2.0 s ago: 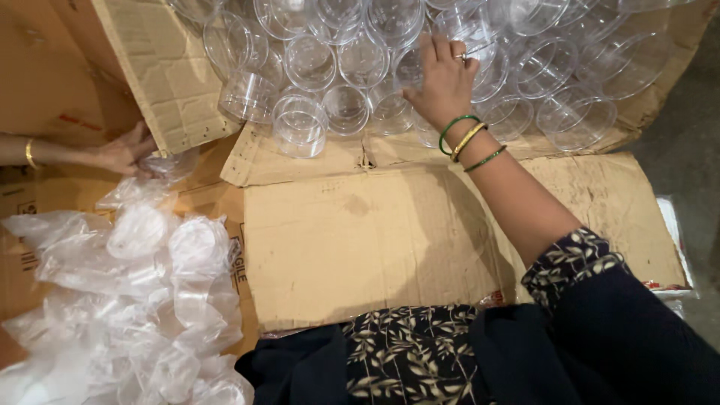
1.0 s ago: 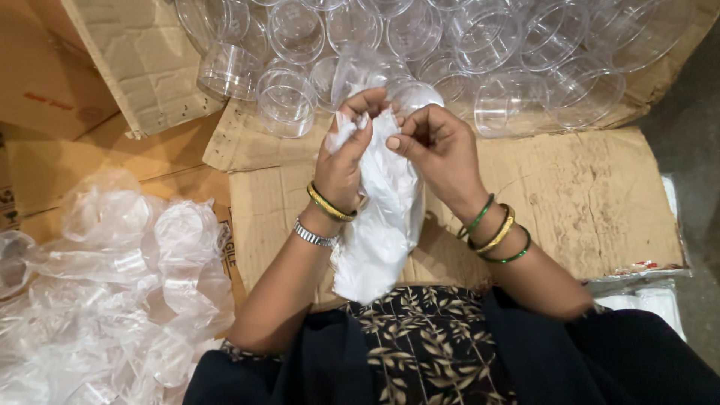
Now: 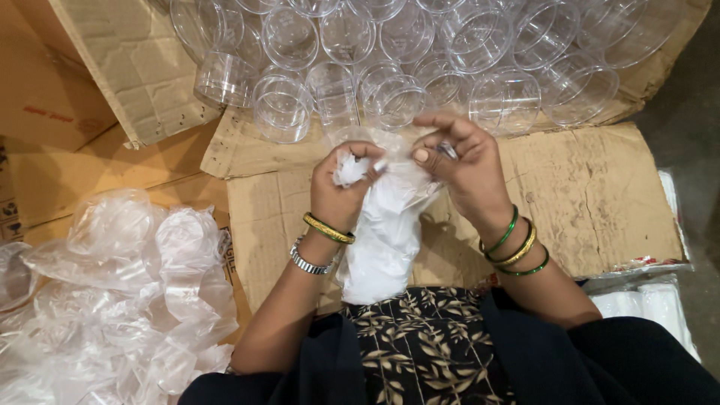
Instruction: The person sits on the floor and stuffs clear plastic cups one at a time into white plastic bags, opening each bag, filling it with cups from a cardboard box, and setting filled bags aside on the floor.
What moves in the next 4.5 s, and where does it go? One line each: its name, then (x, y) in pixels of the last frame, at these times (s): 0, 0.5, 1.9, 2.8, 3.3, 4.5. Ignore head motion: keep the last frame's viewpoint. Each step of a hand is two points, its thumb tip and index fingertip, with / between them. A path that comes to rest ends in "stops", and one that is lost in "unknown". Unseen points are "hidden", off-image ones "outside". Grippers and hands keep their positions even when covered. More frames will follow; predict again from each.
bunch of white plastic bags: (380, 225) (385, 228) (383, 212) (374, 215) (371, 213) (381, 216)
clear plastic cup: (396, 104) (396, 104) (396, 104) (412, 157) (416, 132) (403, 138)
left hand: (380, 166)/(371, 160) (385, 164)/(383, 162) (366, 125)/(370, 119) (357, 133)/(354, 121) (349, 129)/(345, 115) (349, 122)/(342, 106)
right hand: (423, 154)/(424, 126) (444, 145)/(440, 157) (435, 107)/(429, 92) (431, 103)/(415, 94) (401, 134)/(414, 89) (424, 122)/(416, 107)

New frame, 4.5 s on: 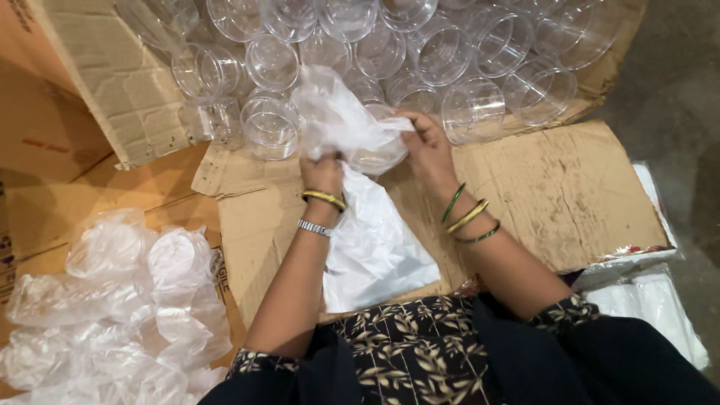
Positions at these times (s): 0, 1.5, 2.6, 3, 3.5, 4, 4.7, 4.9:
bunch of white plastic bags: (369, 225) (222, 302) (354, 237) (359, 229) (353, 249) (361, 254) (369, 254) (372, 252)
clear plastic cup: (377, 141) (214, 263) hidden hidden hidden hidden hidden hidden
left hand: (333, 137)/(325, 123) (121, 318)/(121, 314) (338, 148)/(358, 134) (328, 150)/(337, 136) (343, 174)/(329, 161) (346, 180)/(326, 169) (362, 176)/(351, 166) (355, 169)/(360, 173)
right hand: (402, 132)/(393, 117) (310, 177)/(307, 164) (403, 162)/(396, 151) (381, 187)/(380, 168) (352, 221)/(346, 223) (396, 166)/(393, 163) (403, 174)/(403, 168) (401, 167)/(397, 177)

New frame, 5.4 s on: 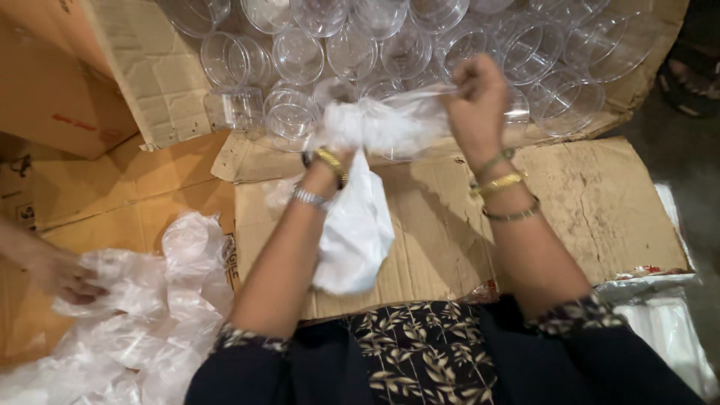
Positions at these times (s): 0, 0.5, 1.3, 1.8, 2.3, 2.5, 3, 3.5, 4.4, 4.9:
bunch of white plastic bags: (354, 214) (366, 207) (149, 357) outside (339, 233) (382, 225) (392, 229) (398, 226) (414, 237) (420, 246)
clear plastic cup: (399, 126) (397, 128) (186, 297) hidden hidden hidden hidden hidden hidden hidden
clear plastic cup: (291, 119) (291, 119) (291, 119) (293, 119) (400, 132) (413, 134) stops
left hand: (361, 128)/(359, 130) (362, 121)/(365, 122) (82, 352)/(87, 340) (95, 360)/(73, 337) (311, 149)/(321, 114) (349, 136)/(360, 107) (365, 156)/(358, 114) (376, 161)/(363, 134) (390, 172)/(389, 167) (385, 177)/(396, 178)
right hand: (440, 105)/(446, 96) (429, 142)/(420, 122) (349, 168)/(345, 168) (308, 137)/(306, 100) (402, 157)/(405, 112) (402, 149)/(405, 134) (407, 155)/(405, 141) (402, 159)/(403, 145) (460, 147)/(449, 156) (480, 134)/(478, 144)

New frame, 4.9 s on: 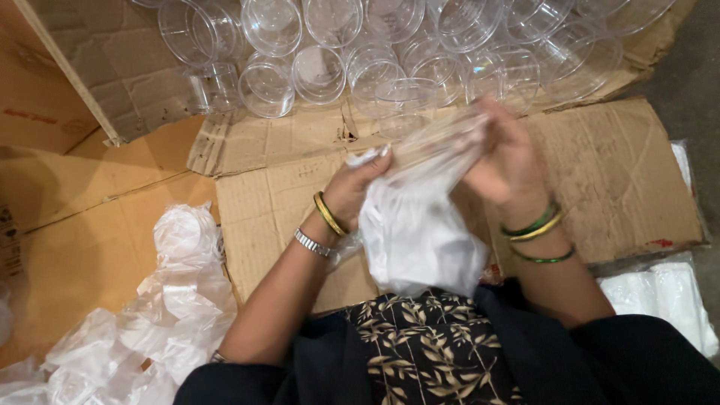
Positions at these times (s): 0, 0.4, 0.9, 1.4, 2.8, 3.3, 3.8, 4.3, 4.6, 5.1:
bunch of white plastic bags: (419, 231) (390, 197) (408, 211) (166, 339) (99, 102) (148, 103) (142, 114) (225, 133) (179, 132) (229, 132)
clear plastic cup: (411, 108) (411, 108) (404, 136) (202, 281) hidden hidden hidden hidden hidden hidden
clear plastic cup: hidden hidden hidden hidden (193, 15) (221, 42) (224, 40) (220, 33) (207, 33) (211, 30)
left hand: (378, 156)/(390, 157) (372, 124)/(363, 128) (365, 130)/(367, 133) (99, 328)/(102, 329) (198, 36)/outside (231, 58)/(189, 32) (230, 52)/(181, 24) (331, 115)/(317, 79) (222, 84)/(208, 67) (213, 72)/(189, 86)
right hand: (483, 105)/(480, 116) (424, 87)/(414, 75) (441, 108)/(415, 102) (333, 172)/(326, 173) (434, 100)/(446, 57) (424, 100)/(438, 69) (433, 90)/(442, 70) (448, 81)/(447, 71) (455, 81)/(449, 74) (454, 82)/(448, 77)

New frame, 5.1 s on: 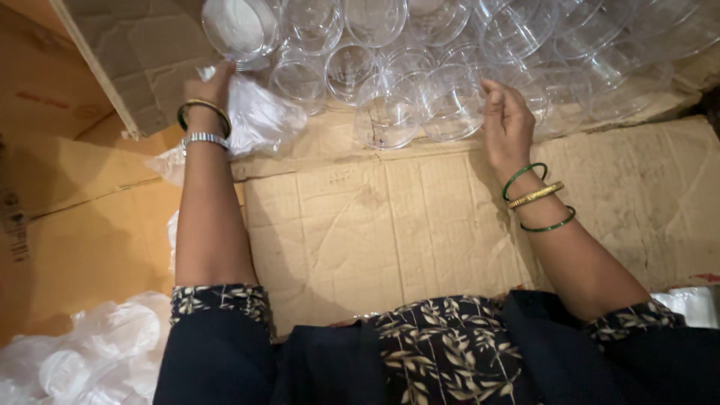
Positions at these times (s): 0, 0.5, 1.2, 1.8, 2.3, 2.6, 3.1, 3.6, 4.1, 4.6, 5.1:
bunch of white plastic bags: (248, 124) (254, 110) (195, 102) (221, 87) (229, 77) (237, 86) (424, 221) (424, 257) (438, 259) (434, 233) (429, 223)
clear plastic cup: (388, 113) (388, 113) (388, 113) (388, 113) (388, 113) (388, 113) (388, 113) (388, 113) (388, 113) (388, 113) (412, 109)
clear plastic cup: (240, 25) (240, 25) (248, 28) (355, 57) stops
small clear plastic cup: hidden (333, 100) (326, 116) stops
left hand: (236, 62)/(209, 74) (340, 127)/(330, 87) (261, 43)/(211, 48) (283, 37)/(276, 5) outside (306, 50)/(287, 8) (412, 146)/(395, 69) (424, 160)/(410, 131) (430, 167)/(420, 149) (427, 141)/(426, 145) (417, 127)/(414, 133)
right hand: (494, 92)/(485, 84) (492, 89)/(486, 81) (490, 93)/(487, 83) (488, 93)/(484, 82) (488, 96)/(485, 84) (487, 95)/(482, 83) (450, 187)/(440, 136) (470, 199)/(452, 197) (502, 190)/(504, 180) (569, 95)/(584, 95) (469, 134)/(479, 104)

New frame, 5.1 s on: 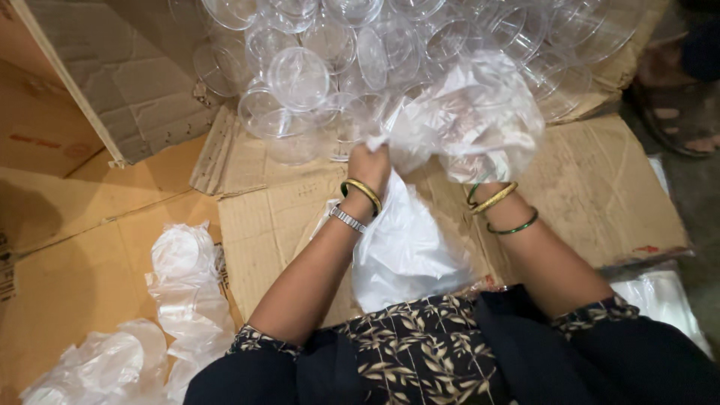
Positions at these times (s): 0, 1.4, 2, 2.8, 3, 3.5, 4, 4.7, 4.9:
bunch of white plastic bags: (403, 231) outside (375, 234) (395, 249) (407, 252) (395, 232) (392, 213) (221, 325) outside
clear plastic cup: hidden (344, 123) (396, 121) (396, 121) (396, 121) (396, 121) (395, 134) (210, 278) hidden
left hand: (383, 142)/(382, 148) outside/(58, 397) (314, 164)/(320, 115) (379, 161)/(364, 145) (392, 168)/(387, 160) (362, 129)/(374, 136) (364, 120)/(353, 118) (143, 334)/(146, 329) outside
right hand: (429, 145)/(435, 117) (339, 136)/(344, 86) (386, 191)/(379, 154) (424, 161)/(422, 154) (428, 160)/(430, 154) (495, 102)/(495, 110) (423, 113)/(417, 103) (315, 175)/(309, 176) (288, 156)/(282, 120)

